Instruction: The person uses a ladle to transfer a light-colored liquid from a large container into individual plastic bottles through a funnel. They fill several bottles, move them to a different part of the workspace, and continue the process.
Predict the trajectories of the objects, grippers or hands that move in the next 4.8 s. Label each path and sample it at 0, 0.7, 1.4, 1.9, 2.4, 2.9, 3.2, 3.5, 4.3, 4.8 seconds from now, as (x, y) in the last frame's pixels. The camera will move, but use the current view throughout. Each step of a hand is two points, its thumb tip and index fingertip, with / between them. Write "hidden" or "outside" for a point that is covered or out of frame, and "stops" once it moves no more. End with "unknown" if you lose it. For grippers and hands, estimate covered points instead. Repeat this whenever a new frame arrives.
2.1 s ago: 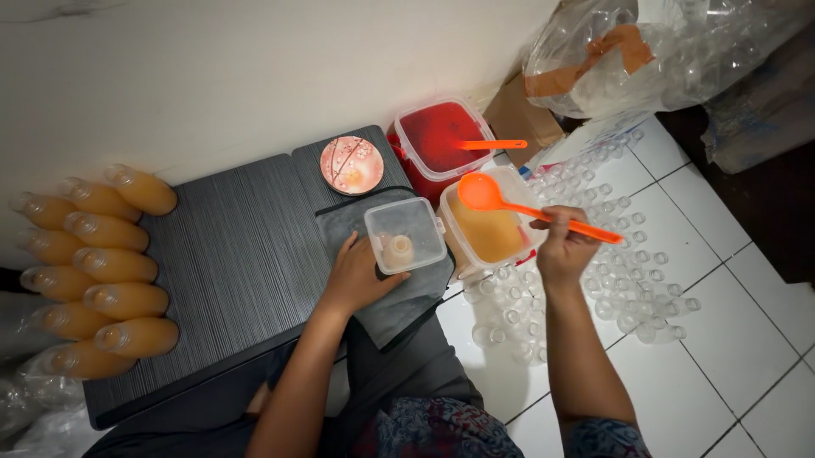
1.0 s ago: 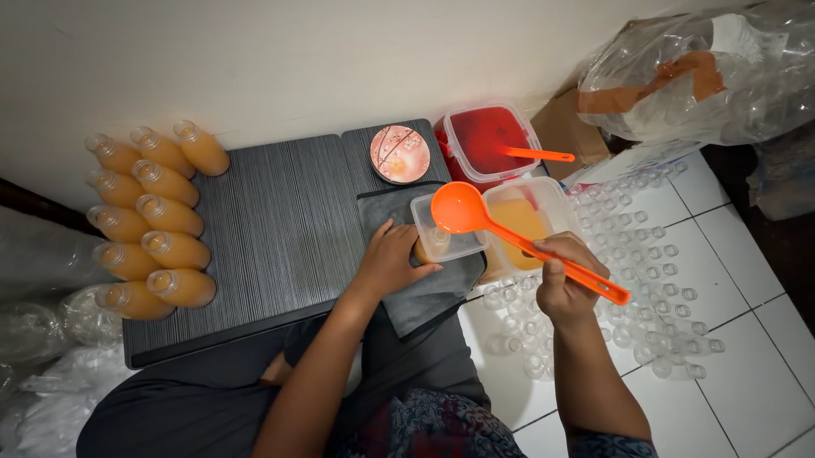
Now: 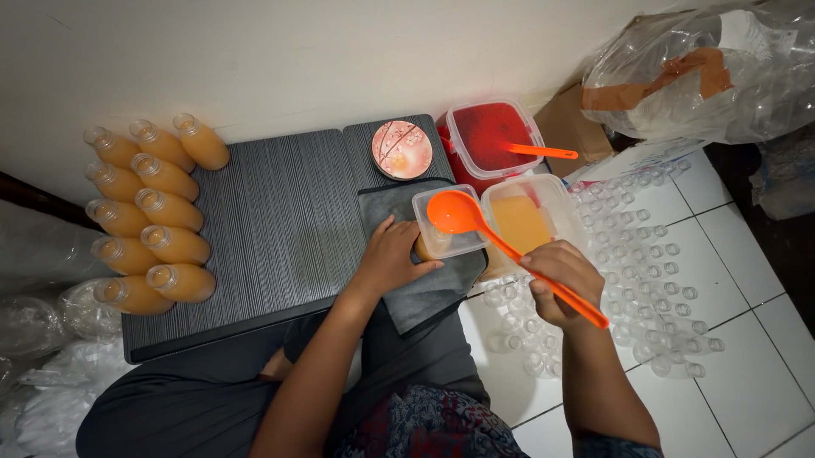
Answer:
orange plastic ladle: (507, 249) (583, 224) (542, 232) (543, 232) (557, 235) (576, 231) (603, 223) (587, 224) (525, 238) (517, 242)
right hand: (532, 282)/(521, 266) (619, 239)/(602, 235) (556, 228)/(549, 234) (557, 228)/(550, 233) (574, 230)/(564, 233) (610, 229)/(592, 231) (646, 224)/(619, 224) (644, 229)/(605, 225) (559, 253)/(545, 243) (549, 268)/(536, 255)

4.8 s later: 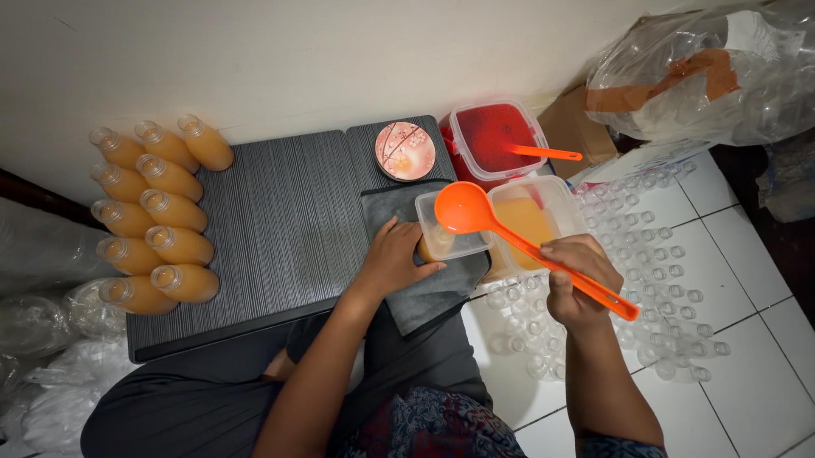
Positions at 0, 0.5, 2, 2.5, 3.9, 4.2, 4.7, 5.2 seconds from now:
orange plastic ladle: (522, 246) (523, 250) (554, 236) (541, 241) (591, 229) (569, 233) (526, 237) (521, 243)
right hand: (554, 272)/(541, 258) (549, 284)/(541, 266) (572, 234)/(567, 238) (553, 233)/(549, 242) (626, 233)/(603, 233) (614, 247)/(588, 238) (562, 257)/(548, 244) (552, 275)/(543, 258)

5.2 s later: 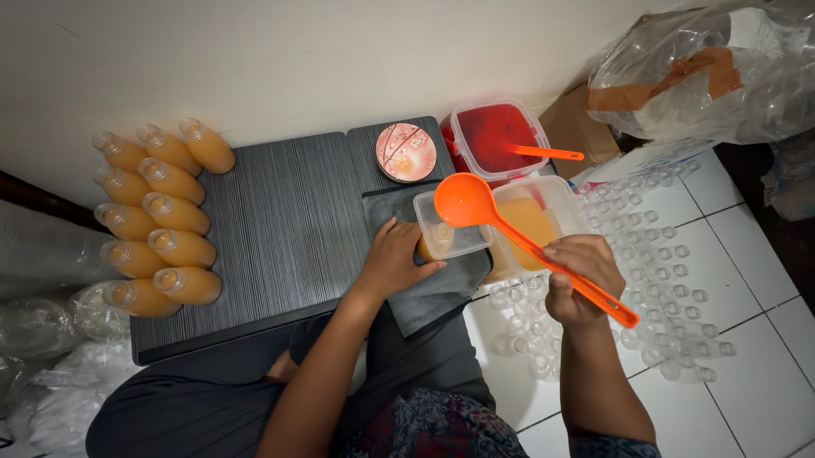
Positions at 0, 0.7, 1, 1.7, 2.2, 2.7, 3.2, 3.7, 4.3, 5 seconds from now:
orange plastic ladle: (522, 243) (509, 253) (557, 241) (546, 235) (547, 236) (565, 231) (586, 223) (557, 229) (525, 237) (509, 252)
right hand: (553, 275)/(545, 258) (531, 302)/(524, 282) (595, 284)/(586, 262) (558, 228)/(556, 236) (560, 231)/(557, 238) (597, 230)/(582, 229) (629, 225)/(607, 222) (601, 235)/(580, 231) (558, 254)/(548, 242) (530, 290)/(528, 272)

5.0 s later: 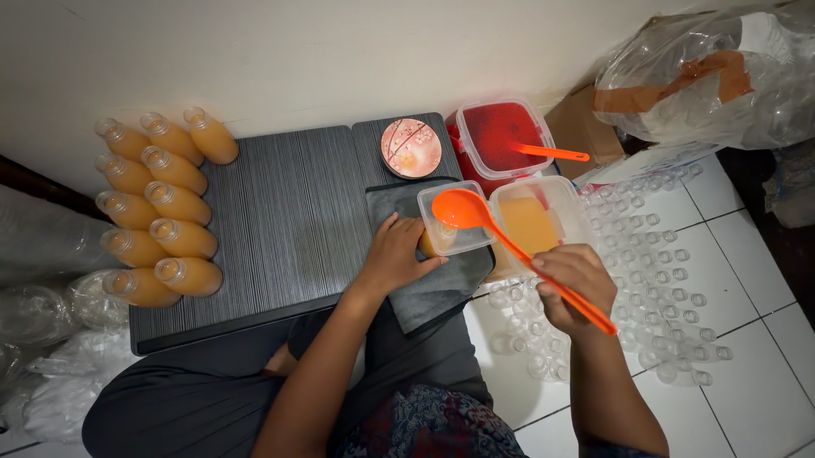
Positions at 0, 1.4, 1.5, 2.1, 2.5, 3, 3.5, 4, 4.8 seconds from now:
orange plastic ladle: (513, 248) (547, 237) (546, 237) (555, 235) (564, 230) (587, 223) (536, 232) (524, 233) (568, 237)
right hand: (534, 287)/(532, 268) (560, 230)/(558, 238) (560, 230)/(558, 239) (572, 228)/(566, 233) (592, 227)/(581, 230) (629, 225)/(610, 225) (574, 248)/(562, 239) (557, 256)/(549, 241) (582, 247)/(577, 245)

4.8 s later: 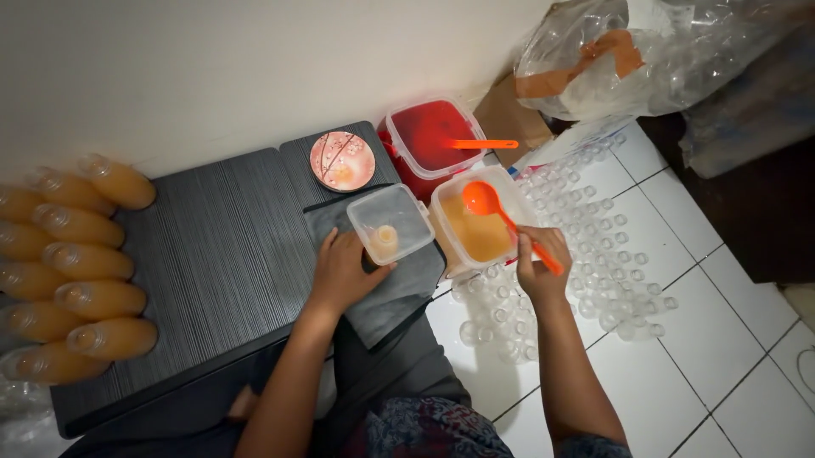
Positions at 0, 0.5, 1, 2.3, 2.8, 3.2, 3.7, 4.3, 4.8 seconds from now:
orange plastic ladle: (509, 224) (453, 188) (400, 162) stops
clear square plastic funnel: (390, 224) (373, 213) (377, 209) (353, 167) stops
small clear plastic bottle of orange drink: (379, 244) (365, 237) (366, 234) (367, 236) (369, 234) (287, 244) (165, 228) (130, 215) (131, 214)
left hand: (392, 268)/(373, 236) (380, 258)/(357, 234) (377, 258)/(354, 229) (374, 257)/(352, 228) (356, 276)/(331, 221) (115, 300)/(72, 261) outside outside/(16, 252) outside/(18, 251)
right hand: (521, 233)/(516, 232) (488, 189)/(476, 186) (409, 160)/(405, 164) (387, 189)/(376, 187) (357, 255)/(367, 216) (283, 271)/(282, 227) (157, 254)/(158, 214) (137, 237)/(150, 208) (137, 234)/(151, 212)

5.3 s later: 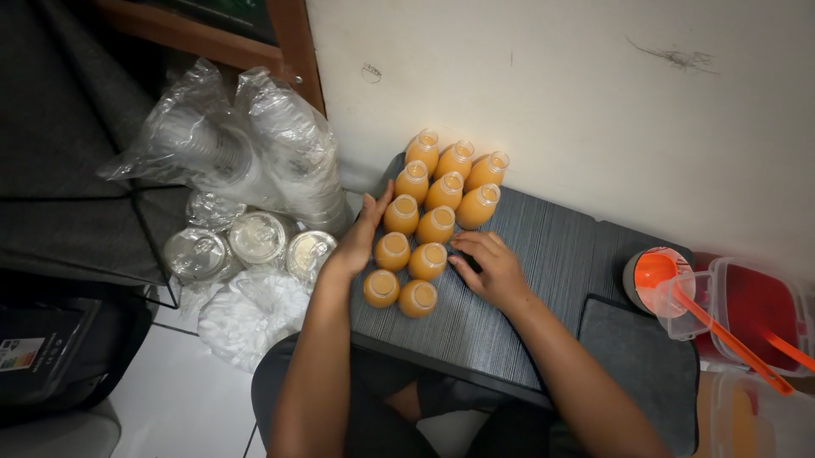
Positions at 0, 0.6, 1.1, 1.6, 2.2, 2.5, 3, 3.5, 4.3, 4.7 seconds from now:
left hand: (369, 193)/(397, 181) (376, 193)/(395, 180) (377, 193)/(392, 179) (376, 193)/(389, 178) (367, 197)/(388, 178) (347, 200)/(377, 178) (401, 343)/(393, 268) outside/(599, 434) (705, 446)/(717, 409) (678, 395)/(694, 360)
right hand: (448, 256)/(451, 244) (447, 272)/(451, 261) (446, 298)/(454, 281) (427, 314)/(445, 289) (434, 313)/(447, 290) (445, 284)/(457, 289) (468, 289)/(464, 288) (649, 432)/(644, 410) (728, 407)/(732, 379) (677, 367)/(690, 357)

